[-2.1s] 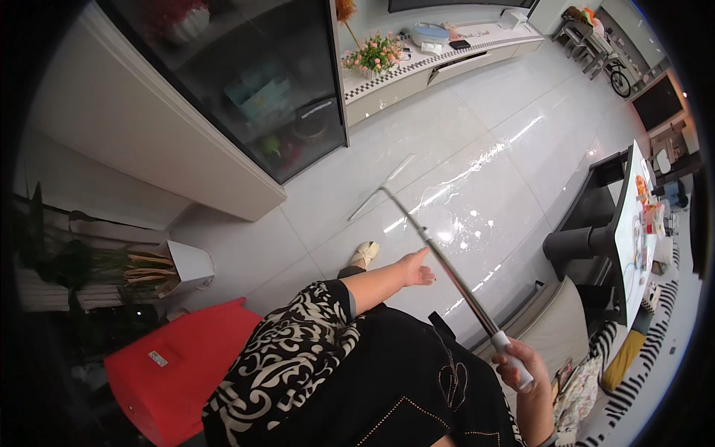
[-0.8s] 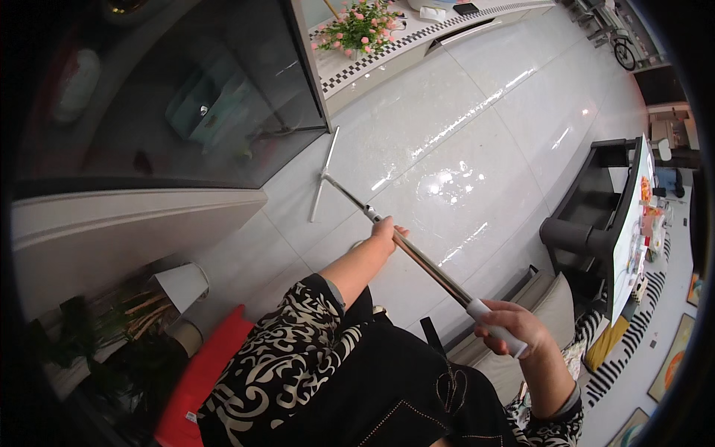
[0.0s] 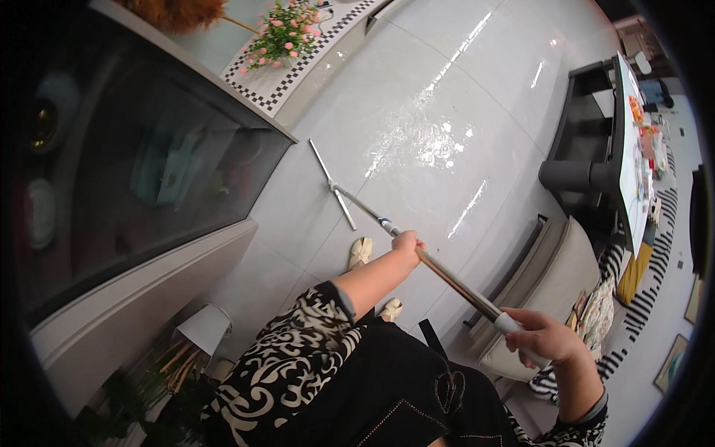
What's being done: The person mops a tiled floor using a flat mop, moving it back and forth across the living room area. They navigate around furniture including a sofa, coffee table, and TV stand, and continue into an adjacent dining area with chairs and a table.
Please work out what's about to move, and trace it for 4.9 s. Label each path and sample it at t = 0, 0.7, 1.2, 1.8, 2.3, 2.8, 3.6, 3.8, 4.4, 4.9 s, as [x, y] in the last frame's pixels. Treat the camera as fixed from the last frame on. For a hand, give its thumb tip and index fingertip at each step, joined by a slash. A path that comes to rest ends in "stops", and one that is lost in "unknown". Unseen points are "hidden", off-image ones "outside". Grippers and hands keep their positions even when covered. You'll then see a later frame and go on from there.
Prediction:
long-handled squeegee mop: [422, 255] [494, 314] [482, 412] [439, 402] [441, 325] [502, 293] [482, 278] [522, 220] [528, 273] [523, 284]
left hand: [413, 229]/[413, 232] [494, 323]/[517, 322] outside [468, 436]/[473, 425] [482, 344]/[495, 336] [541, 360]/[562, 348] [512, 286]/[527, 277] [564, 214]/[576, 199] [566, 266]/[578, 255] [544, 270]/[552, 264]
right hand: [514, 343]/[501, 316] [522, 404]/[514, 383] [457, 364]/[473, 363] [421, 370]/[417, 378] [412, 306]/[413, 311] [474, 248]/[472, 252] [457, 269]/[458, 271] [489, 213]/[491, 215] [494, 272]/[498, 273] [497, 284]/[500, 285]

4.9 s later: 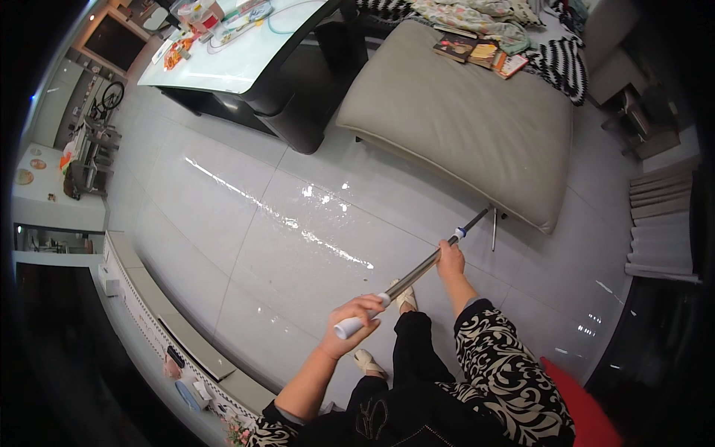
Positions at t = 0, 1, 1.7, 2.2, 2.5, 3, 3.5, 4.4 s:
long-handled squeegee mop: [427, 264] [367, 279] [307, 301] [371, 312] [307, 355] [292, 266] [268, 229] [192, 202]
left hand: [381, 324]/[366, 328] [321, 376]/[302, 395] [280, 402]/[266, 420] [340, 399]/[327, 412] [278, 439]/outside [261, 357]/[246, 375] [198, 293]/[174, 301] [116, 246]/[122, 252]
right hand: [440, 253]/[440, 247] [384, 265]/[381, 260] [328, 286]/[324, 280] [386, 283]/[386, 276] [329, 322]/[328, 317] [318, 240]/[318, 236] [299, 237]/[298, 232] [346, 105]/[347, 108]

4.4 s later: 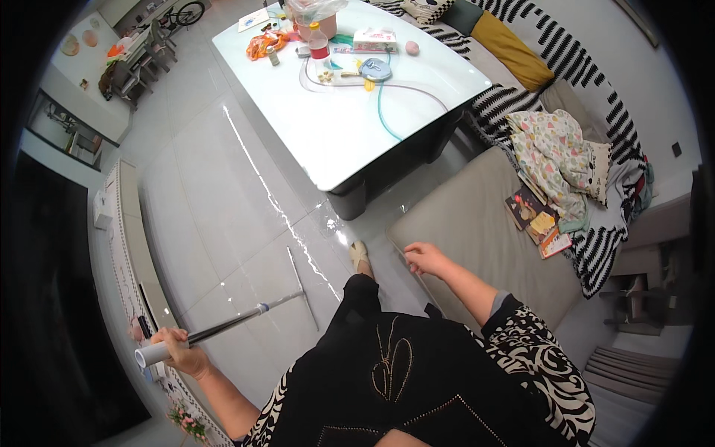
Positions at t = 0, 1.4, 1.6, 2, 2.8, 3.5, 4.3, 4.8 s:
long-handled squeegee mop: [246, 316] [253, 214] [262, 210] [261, 199] [263, 186] [298, 212] [295, 227] [273, 124]
glass-top coffee table: [346, 95] [361, 68] [359, 62] [350, 55] [339, 52] [336, 48] [344, 53] [337, 81]
left hand: [162, 330]/[169, 339] [187, 200]/[191, 209] [204, 200]/[205, 207] [214, 190]/[213, 195] [224, 178]/[222, 181] [254, 207]/[253, 210] [229, 215]/[234, 223] [198, 91]/[194, 104]
right hand: [407, 257]/[406, 253] [449, 122]/[439, 121] [448, 118]/[437, 118] [450, 117]/[440, 119] [457, 119]/[447, 122] [452, 122]/[442, 126] [420, 98]/[410, 99] [473, 150]/[472, 155]

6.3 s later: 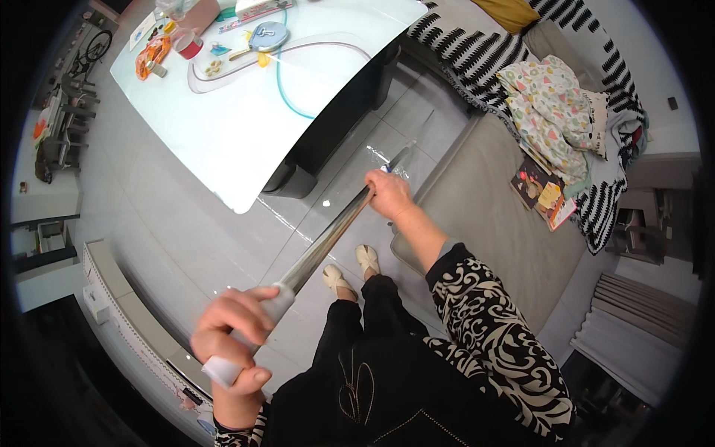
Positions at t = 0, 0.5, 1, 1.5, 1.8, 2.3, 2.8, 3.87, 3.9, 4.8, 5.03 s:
long-handled squeegee mop: [349, 215] [400, 195] [350, 221] [356, 215] [336, 229] [313, 310] [340, 288] [312, 344] [309, 347] [324, 364] [272, 357]
left hand: [270, 375]/[249, 362] [349, 262]/[344, 263] [267, 302]/[265, 302] [275, 306]/[274, 309] [252, 321]/[256, 331] [242, 425]/[252, 433] [294, 383]/[296, 385] [280, 435]/[286, 435] [274, 440]/[280, 440] [251, 418]/[253, 420] [204, 409]/[204, 412]
right hand: [371, 188]/[370, 183] [417, 180]/[414, 175] [363, 217]/[365, 212] [369, 211]/[369, 206] [351, 222]/[350, 218] [327, 296]/[325, 294] [358, 256]/[356, 253] [327, 314]/[325, 312] [322, 320]/[321, 317] [351, 334]/[353, 328] [300, 327]/[305, 320]

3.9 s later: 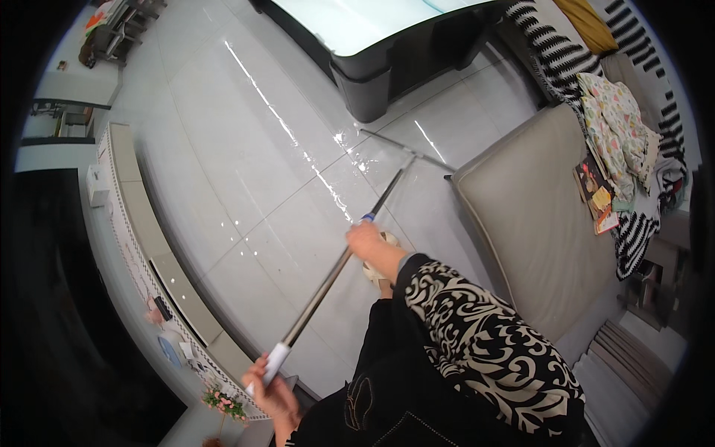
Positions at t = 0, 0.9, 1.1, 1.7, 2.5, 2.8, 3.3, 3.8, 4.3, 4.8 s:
long-handled squeegee mop: [342, 261] [358, 285] [292, 258] [275, 300] [378, 296] [356, 321] [344, 315] [308, 271] [286, 224] [252, 247]
left hand: [253, 375]/[262, 379] [237, 328]/[237, 334] [171, 297]/[169, 303] [137, 361]/[140, 359] [279, 348]/[281, 348] [258, 394]/[262, 393] [236, 376]/[238, 377] [180, 353]/[183, 351] [157, 266]/[157, 274] [116, 340]/[123, 340]
right hand: [358, 244]/[356, 241] [386, 270]/[391, 263] [330, 245]/[337, 239] [325, 280]/[325, 274] [398, 277]/[398, 276] [373, 302]/[372, 298] [368, 292]/[368, 288] [345, 242]/[345, 239] [328, 210]/[328, 206] [300, 225]/[299, 221]

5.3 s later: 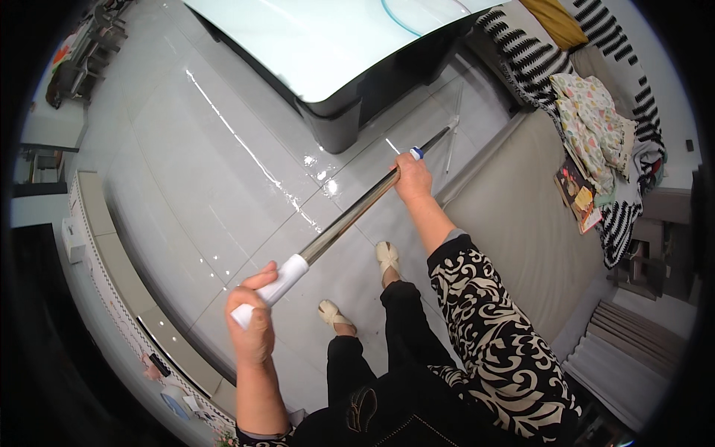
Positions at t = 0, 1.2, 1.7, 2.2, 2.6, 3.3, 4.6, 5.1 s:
long-handled squeegee mop: [378, 192] [345, 178] [358, 228] [317, 294] [324, 271] [336, 299] [226, 325] [250, 303]
left hand: [259, 317]/[258, 309] [210, 315]/[194, 308] [261, 344]/[263, 348] [243, 403]/[246, 402] [242, 383]/[245, 380] [250, 406]/[259, 409] [129, 410]/[135, 419] [179, 398]/[182, 406]
right hand: [394, 169]/[398, 167] [343, 176]/[349, 175] [367, 214]/[366, 211] [339, 263]/[336, 259] [358, 229]/[355, 226] [354, 277]/[351, 275] [260, 288]/[261, 284] [282, 263]/[283, 257]

